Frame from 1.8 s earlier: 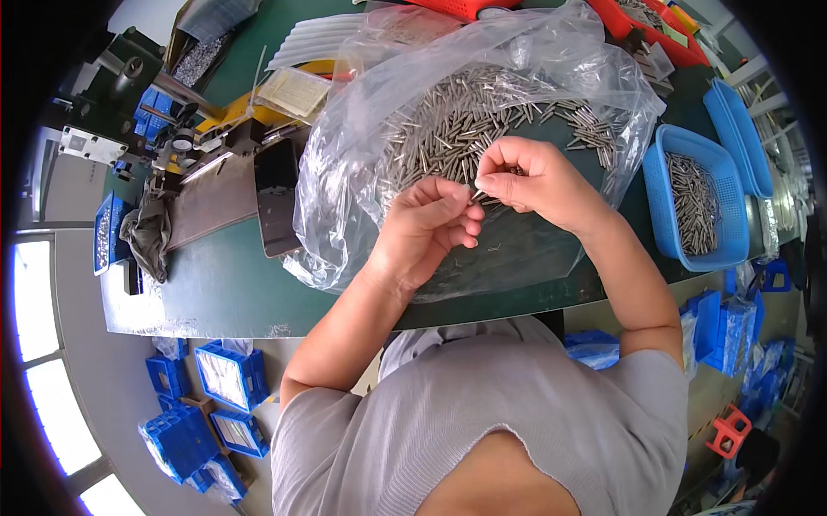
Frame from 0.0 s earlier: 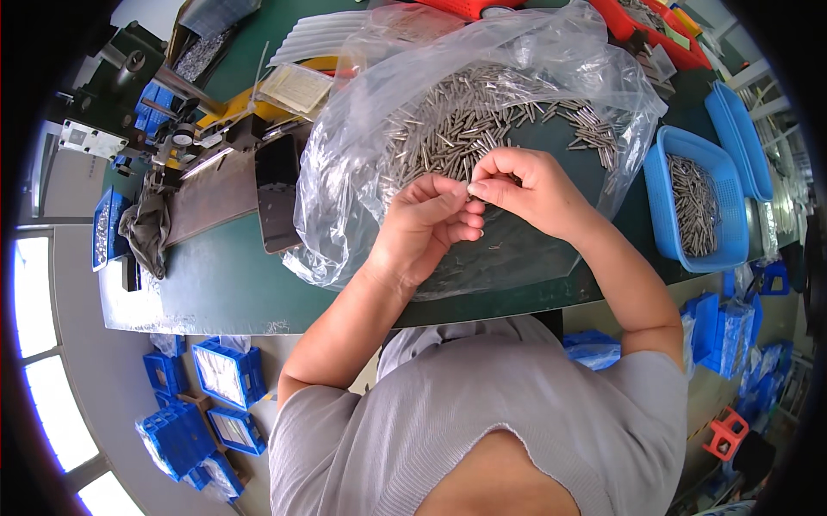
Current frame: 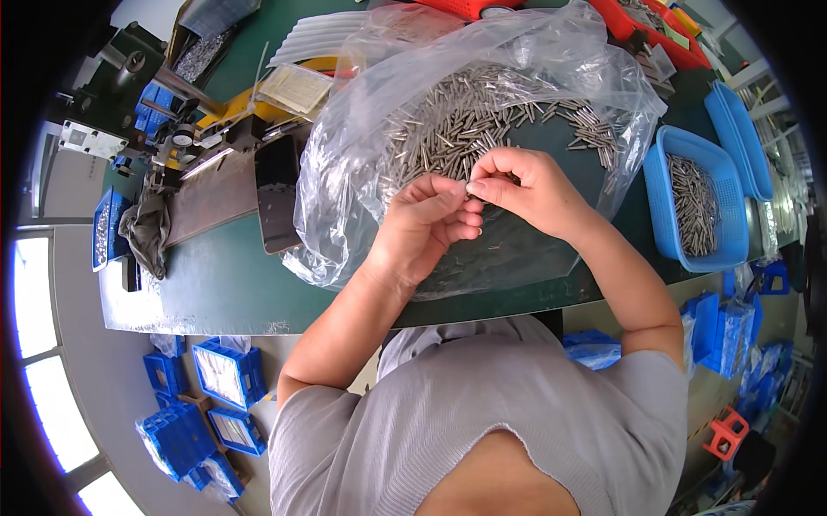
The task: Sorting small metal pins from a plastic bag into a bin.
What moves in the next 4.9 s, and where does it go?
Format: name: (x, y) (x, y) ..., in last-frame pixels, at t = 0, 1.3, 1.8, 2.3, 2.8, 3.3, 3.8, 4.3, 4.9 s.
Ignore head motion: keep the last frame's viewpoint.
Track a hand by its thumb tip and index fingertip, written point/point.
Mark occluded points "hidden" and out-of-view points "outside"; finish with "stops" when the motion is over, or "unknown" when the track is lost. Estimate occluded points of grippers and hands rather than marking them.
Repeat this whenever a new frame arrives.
small metal pin: hidden hidden hidden hidden hidden hidden hidden (481, 188) (520, 153)
left hand: (456, 185)/(464, 190) (452, 185)/(462, 192) (457, 186)/(464, 191) (450, 192)/(457, 196) (453, 189)/(458, 194) (445, 179)/(455, 184) (438, 174)/(447, 177) (458, 188)/(468, 192) (449, 183)/(459, 187)
right hand: (478, 187)/(480, 185) (498, 181)/(500, 179) (489, 190)/(490, 188) (559, 173)/(563, 167) (613, 151)/(612, 151) (643, 171)/(642, 155) (504, 192)/(502, 187) (498, 181)/(495, 177) (532, 133)/(519, 139)

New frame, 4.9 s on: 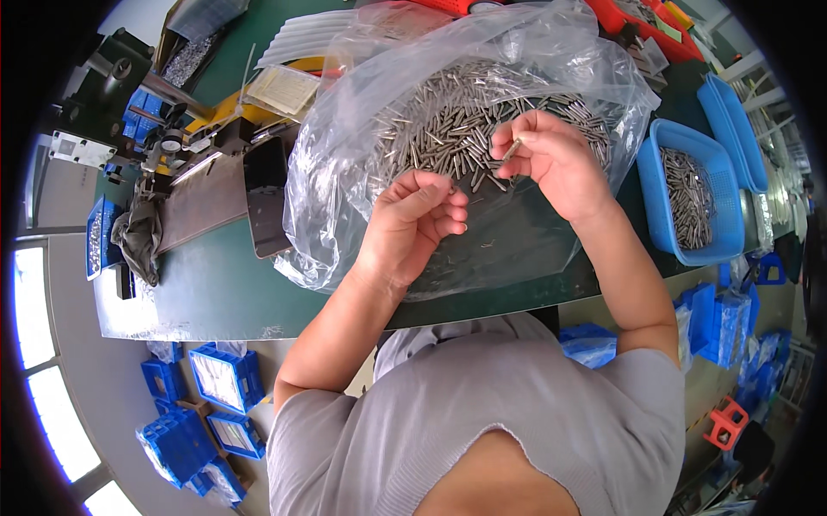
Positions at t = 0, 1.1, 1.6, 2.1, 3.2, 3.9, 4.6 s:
left hand: (440, 181)/(450, 185) (449, 187)/(460, 190) (446, 186)/(454, 190) (428, 177)/(438, 181) (447, 186)/(457, 191) (437, 181)/(445, 184) (457, 191)/(462, 198)
right hand: (524, 129)/(510, 135) (480, 170)/(481, 172) (485, 162)/(481, 166) (480, 190)/(482, 182) (472, 183)/(477, 186) (500, 192)/(504, 180) (484, 194)/(491, 194)

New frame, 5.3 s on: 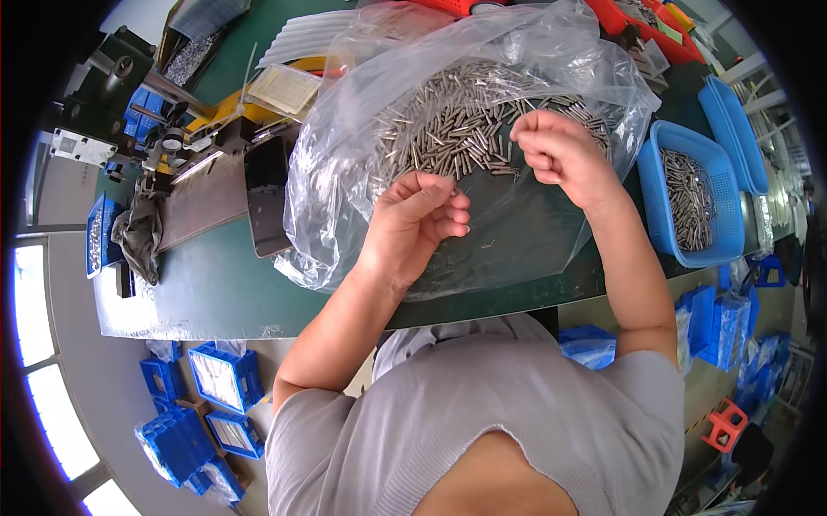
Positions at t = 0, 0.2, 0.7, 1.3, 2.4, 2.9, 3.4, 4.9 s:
small metal pin: hidden (498, 173) (486, 180) (469, 187) hidden hidden hidden hidden
right hand: (523, 139)/(519, 139) (503, 176)/(510, 169) (495, 166)/(490, 168) (484, 171)/(479, 175) (487, 171)/(487, 170) (472, 189)/(473, 186) (492, 164)/(490, 158) (482, 180)/(482, 170)

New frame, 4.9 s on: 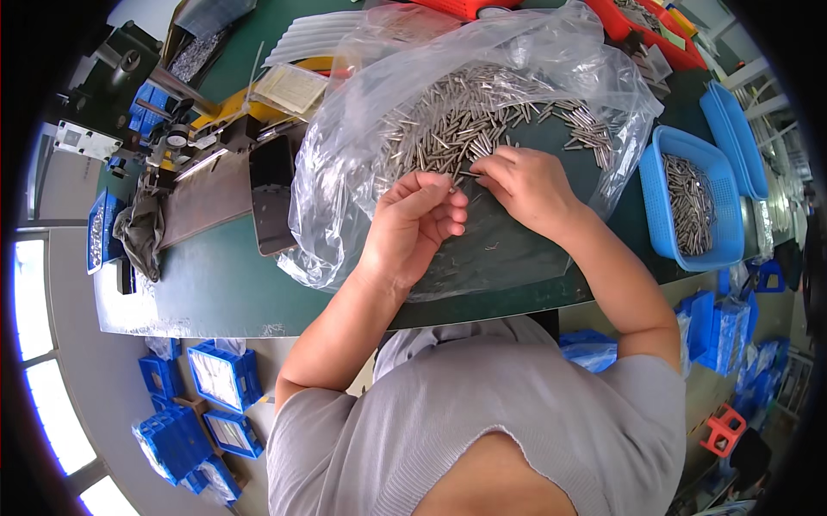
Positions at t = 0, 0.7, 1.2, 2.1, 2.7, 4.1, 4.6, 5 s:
small metal pin: (470, 175) (475, 187) (465, 195) hidden hidden hidden hidden hidden
left hand: (438, 181)/(446, 185) (450, 185)/(459, 193) (449, 186)/(459, 191) (447, 183)/(456, 191) (456, 188)/(463, 196) (444, 184)/(452, 189) (435, 180)/(444, 183) (443, 181)/(451, 185)
right hand: (486, 183)/(486, 172) (491, 177)/(493, 174) (477, 186)/(475, 189) (496, 181)/(498, 175) (488, 184)/(494, 184) (698, 173)/(698, 164) (564, 144)/(562, 125) (599, 129)/(606, 115)

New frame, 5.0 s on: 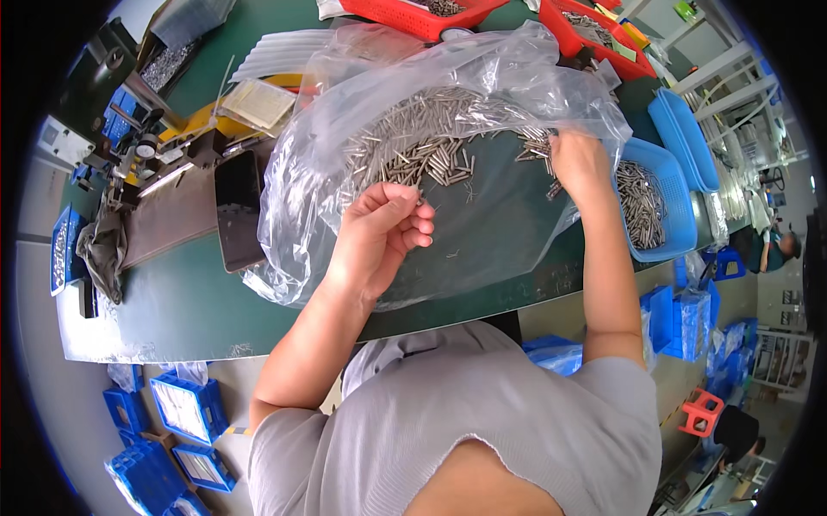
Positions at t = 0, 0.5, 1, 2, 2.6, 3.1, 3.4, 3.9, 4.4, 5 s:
pile of metal pins: (413, 139) (413, 139) (413, 139) (413, 139) (413, 139) (422, 162) (420, 170) (422, 175) (424, 183) (429, 174)
left hand: (406, 193)/(414, 197) (413, 194)/(421, 197) (422, 191)/(429, 197) (406, 181)/(412, 186) (393, 181)/(398, 184) (362, 169)/(361, 171) (365, 169)/(366, 171) (371, 174)/(372, 174) (380, 178)/(384, 179) (409, 210)/(417, 214)
right hand: (551, 140)/(557, 128) (561, 118)/(563, 117) (549, 86)/(555, 83) (576, 87)/(576, 87) (470, 67)/(458, 16) (430, 106)/(437, 85) (412, 141)/(416, 109) (419, 223)/(408, 182) (441, 217)/(434, 208) (447, 198)/(431, 193)

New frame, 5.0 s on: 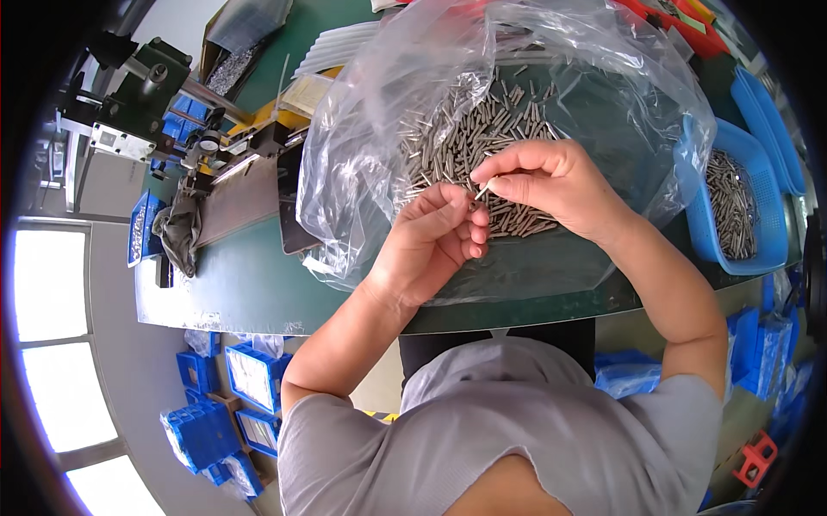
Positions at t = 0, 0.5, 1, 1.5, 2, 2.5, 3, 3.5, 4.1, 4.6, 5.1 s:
small metal pin: (482, 192) (477, 208) (477, 212) hidden hidden hidden hidden hidden hidden hidden hidden
small metal pin: hidden hidden hidden hidden hidden (482, 211) (531, 148) hidden hidden hidden hidden
small metal pin: hidden hidden hidden hidden hidden hidden hidden (486, 193) (483, 215) (472, 220) (475, 215)
left hand: (458, 196)/(467, 201) (457, 202)/(466, 209) (459, 205)/(466, 212) (453, 204)/(459, 212) (459, 207)/(464, 216) stops
right hand: (498, 181)/(481, 176) (493, 205)/(492, 201) (486, 207)/(488, 204) (534, 128)/(526, 141) (506, 189)/(505, 180) (496, 198)/(492, 202) (536, 122)/(521, 133) (499, 195)/(496, 186) (496, 207)/(502, 209) (482, 218)/(481, 210) (482, 199)/(483, 201)

